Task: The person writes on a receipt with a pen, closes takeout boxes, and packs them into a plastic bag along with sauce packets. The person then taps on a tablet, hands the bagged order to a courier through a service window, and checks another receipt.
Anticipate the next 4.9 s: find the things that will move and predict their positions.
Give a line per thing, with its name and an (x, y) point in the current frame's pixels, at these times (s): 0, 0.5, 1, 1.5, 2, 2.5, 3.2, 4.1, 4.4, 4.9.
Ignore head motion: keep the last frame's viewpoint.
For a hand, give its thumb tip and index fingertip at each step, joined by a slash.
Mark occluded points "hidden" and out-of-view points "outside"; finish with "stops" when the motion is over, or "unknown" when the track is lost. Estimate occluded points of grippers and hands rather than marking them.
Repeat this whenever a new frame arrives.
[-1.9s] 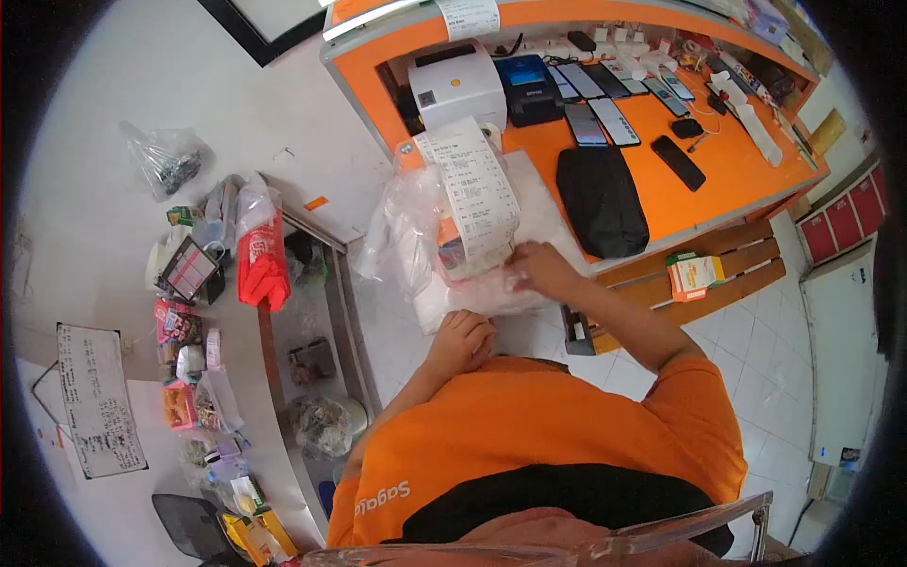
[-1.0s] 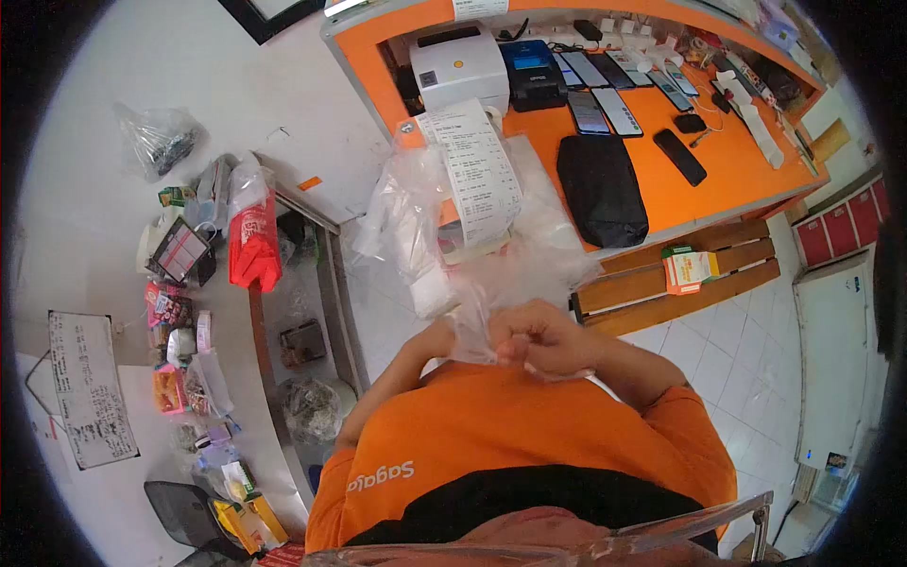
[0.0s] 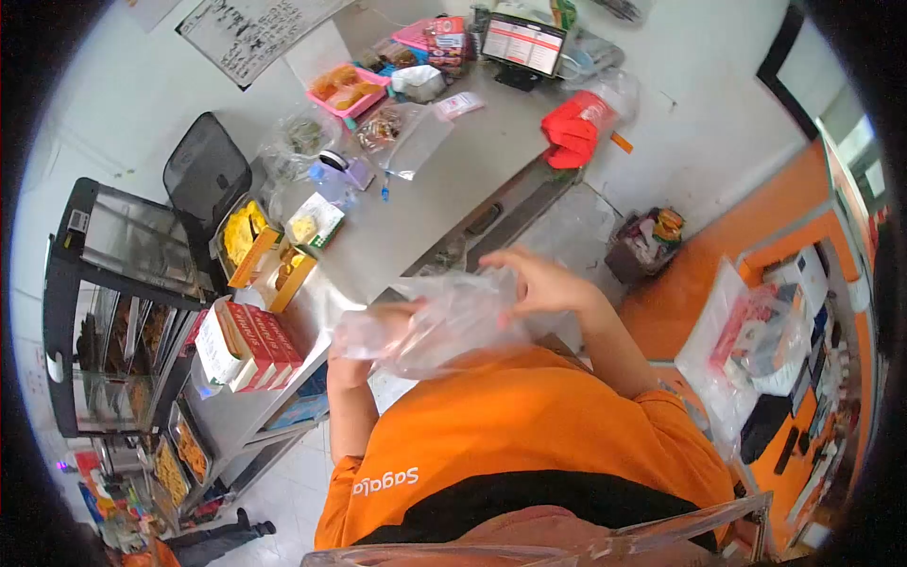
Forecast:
clear plastic bag: (437, 320) (445, 202) (496, 121) (446, 132) (436, 140) (451, 136) (430, 122) (417, 130) (427, 173) (447, 213)
left hand: (388, 322)/(399, 328) (395, 206)/(388, 233) (396, 123)/(402, 127) (338, 129)/(346, 134) (373, 149)/(345, 130) (388, 142)/(397, 144) (386, 145)/(381, 146) (318, 181)/(308, 182) (322, 189)/(321, 187) (333, 221)/(346, 215)
right hand: (500, 304)/(487, 277) (489, 181)/(479, 185) (539, 100)/(531, 96) (519, 103)/(510, 103) (502, 133)/(502, 139) (514, 121)/(520, 126) (515, 46)/(521, 35) (511, 75)/(503, 67) (528, 138)/(507, 140) (531, 143)/(519, 148)

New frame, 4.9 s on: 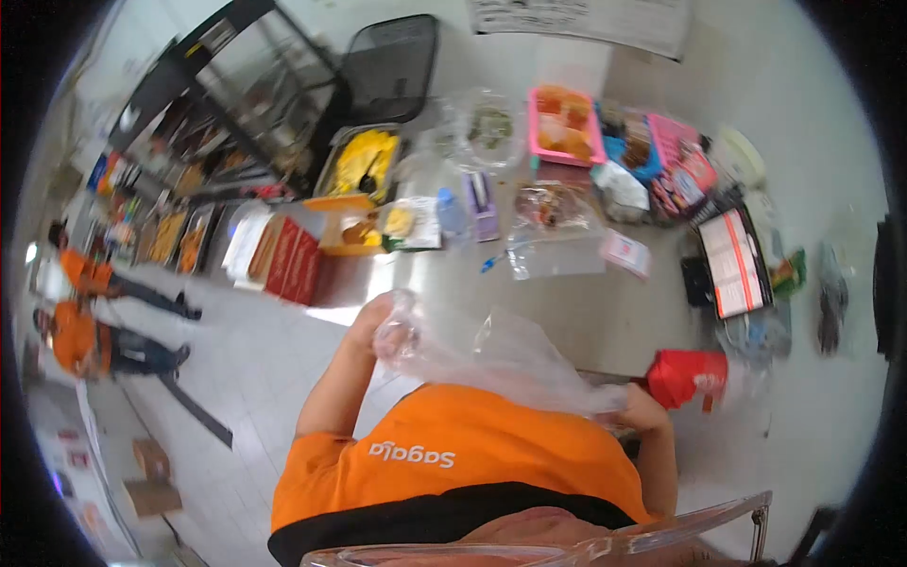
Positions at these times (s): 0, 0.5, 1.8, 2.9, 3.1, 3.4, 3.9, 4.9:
clear plastic bag: (496, 366) (504, 348) (575, 314) stops
stack of red takeout boxes with receipt: (274, 255) (274, 255) (274, 255) (308, 279) (419, 289) (570, 321) (565, 321) (572, 305)
left hand: (382, 312)/(408, 302) (383, 315)/(402, 317) (244, 304)/(269, 305) (263, 297)/(295, 295) (352, 288)/(386, 293) (502, 284)/(535, 293) (497, 286)/(492, 282) (545, 333)/(536, 250)
right hand: (608, 407)/(601, 392) (616, 392)/(605, 371) (264, 179)/(275, 188) (310, 196)/(307, 228) (447, 199)/(428, 227) (618, 256)/(585, 274) (624, 288)/(625, 287) (597, 335)/(605, 301)

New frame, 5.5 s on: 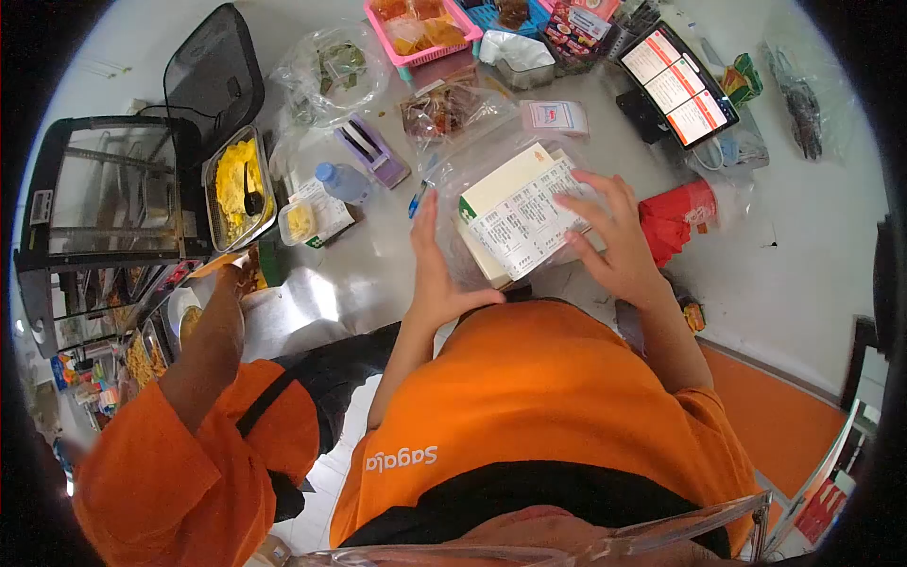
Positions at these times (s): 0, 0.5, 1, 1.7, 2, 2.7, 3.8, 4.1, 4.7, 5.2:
clear plastic bag: (489, 177) (508, 172) (499, 187) (498, 185) (492, 190) (491, 189) (515, 268) (527, 262) (518, 231) (530, 228)
red and white promo flyer: (594, 1) (594, 1) (594, 1) (594, 1) (594, 1) (594, 1) (594, 1) (594, 1) outside outside
left hand: (502, 279)/(433, 200) (430, 242)/(421, 237) (448, 292)/(441, 292) (478, 287)/(465, 286) (479, 299)/(467, 292) (487, 304)/(490, 303) (494, 322)/(498, 310) (492, 321)/(496, 310) (508, 304)/(509, 296) (519, 318)/(521, 308)
right hand: (577, 230)/(562, 201) (552, 65)/(557, 64) (517, 38)/(522, 35) (519, 44)/(520, 32) (519, 44)/(526, 41) (525, 28)/(527, 30) (544, 285)/(531, 275) (634, 38)/(632, 33) outside (763, 54)/(760, 36)

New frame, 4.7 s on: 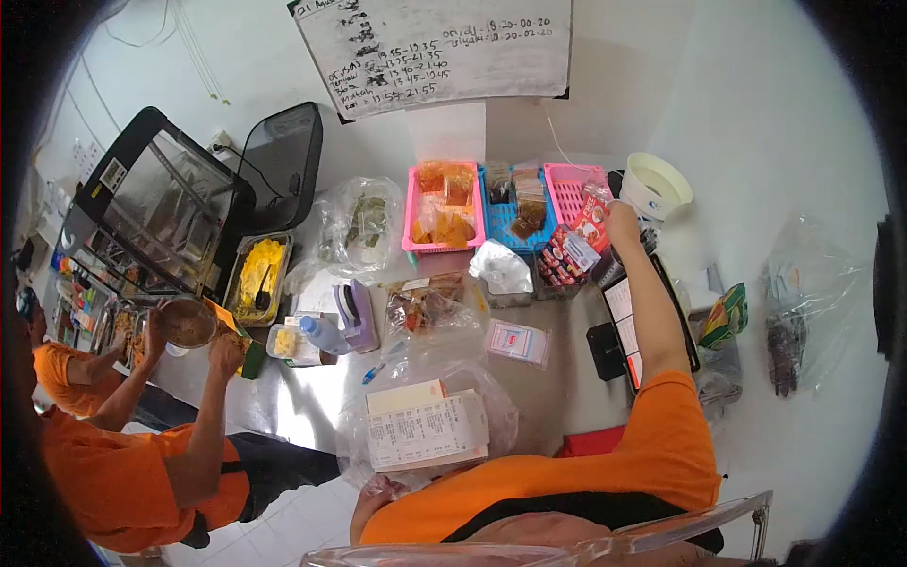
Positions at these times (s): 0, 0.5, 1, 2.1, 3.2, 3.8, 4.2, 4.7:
clear plastic bag: (432, 432) (440, 436) (422, 469) (468, 437) (444, 454) (414, 478) (418, 480) (393, 484)
red and white promo flyer: (598, 215) (671, 245) (430, 483) (467, 470) (467, 470) (467, 470) (467, 470) hidden
dark printed promo flyer: (568, 255) (568, 255) (568, 255) (567, 255) (594, 248) (436, 476) (419, 491) hidden
left hand: (400, 482)/(407, 477) (403, 496)/(412, 489) (390, 509)/(403, 502) (400, 493)/(409, 491) (393, 507)/(403, 504) (392, 525)/(408, 526) (349, 493)/(338, 485) (273, 459)/(289, 456)
right hand: (598, 216)/(609, 213) (691, 338)/(705, 309) (476, 481)/(476, 475) (575, 275)/(588, 252) (620, 279)/(625, 265) (475, 478)/(474, 466) (503, 464)/(518, 444) (545, 427)/(539, 412)

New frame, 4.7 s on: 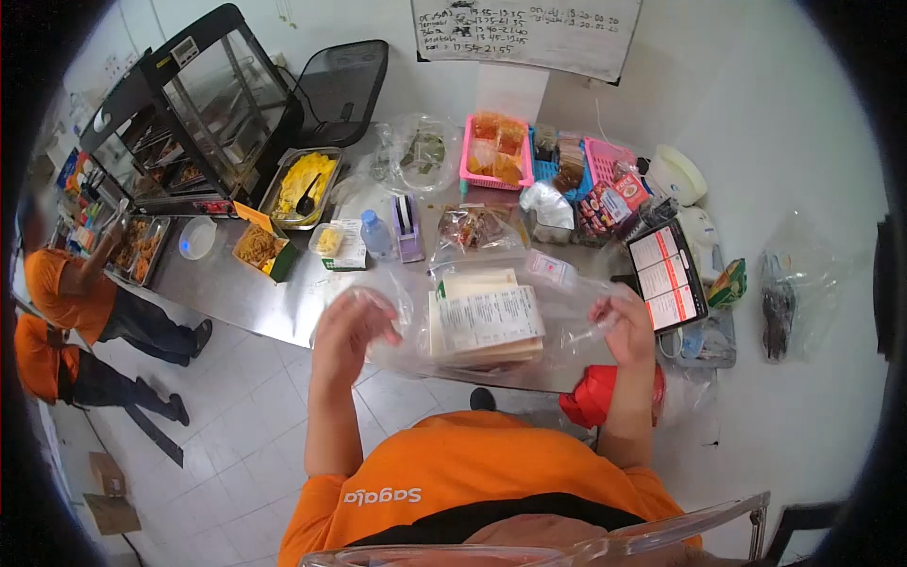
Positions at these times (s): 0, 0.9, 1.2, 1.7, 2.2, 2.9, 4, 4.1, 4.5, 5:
clear plastic bag: (489, 333) (526, 338) (521, 343) (507, 330) (531, 313) (476, 317) (504, 302) (503, 305) (515, 322) (489, 294)
stack of red takeout boxes with receipt: (485, 319) (513, 339) (511, 341) (507, 323) (548, 325) (489, 314) stops
left hand: (361, 299)/(379, 299) (563, 305)/(576, 232) (529, 304)/(512, 239) (511, 303)/(512, 284) (472, 240)/(490, 240) (462, 297)/(462, 305) (500, 290)/(494, 285) (499, 290)/(496, 287) (512, 296)/(518, 284) (500, 284)/(500, 288)
right hand: (614, 299)/(608, 287) (568, 216)/(544, 219) (570, 236)/(556, 206) (457, 449)/(435, 403) (591, 316)/(574, 310) (587, 225)/(585, 229) (600, 207)/(600, 204) (587, 210)/(584, 208) (523, 288)/(517, 283) (506, 310)/(506, 299)

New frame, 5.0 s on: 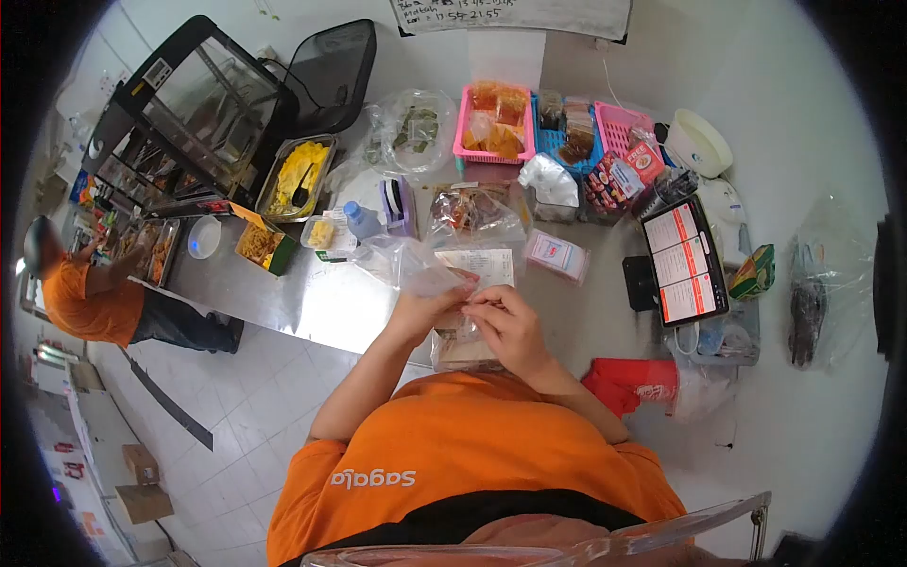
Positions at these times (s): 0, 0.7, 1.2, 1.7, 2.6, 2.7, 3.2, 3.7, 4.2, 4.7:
clear plastic bag: (453, 298) (460, 308) (454, 301) (473, 302) (473, 300) (472, 301) (475, 301) (475, 301) (460, 297) (471, 273)
left hand: (466, 286)/(470, 288) (467, 294)/(469, 290) (468, 289)/(464, 294) (475, 289)/(468, 288) (472, 291)/(463, 292) (473, 290)/(464, 291) (472, 290)/(462, 287) (472, 289)/(464, 287) (429, 317)/(411, 271) (440, 351)/(438, 334)
right hand: (474, 315)/(472, 304) (486, 293)/(483, 284) (491, 315)/(489, 319) (631, 260)/(639, 245) (649, 257)/(666, 244) (645, 258)/(660, 245) (644, 259)/(657, 249) (629, 266)/(640, 258) (555, 324)/(556, 326) (582, 437)/(582, 440)

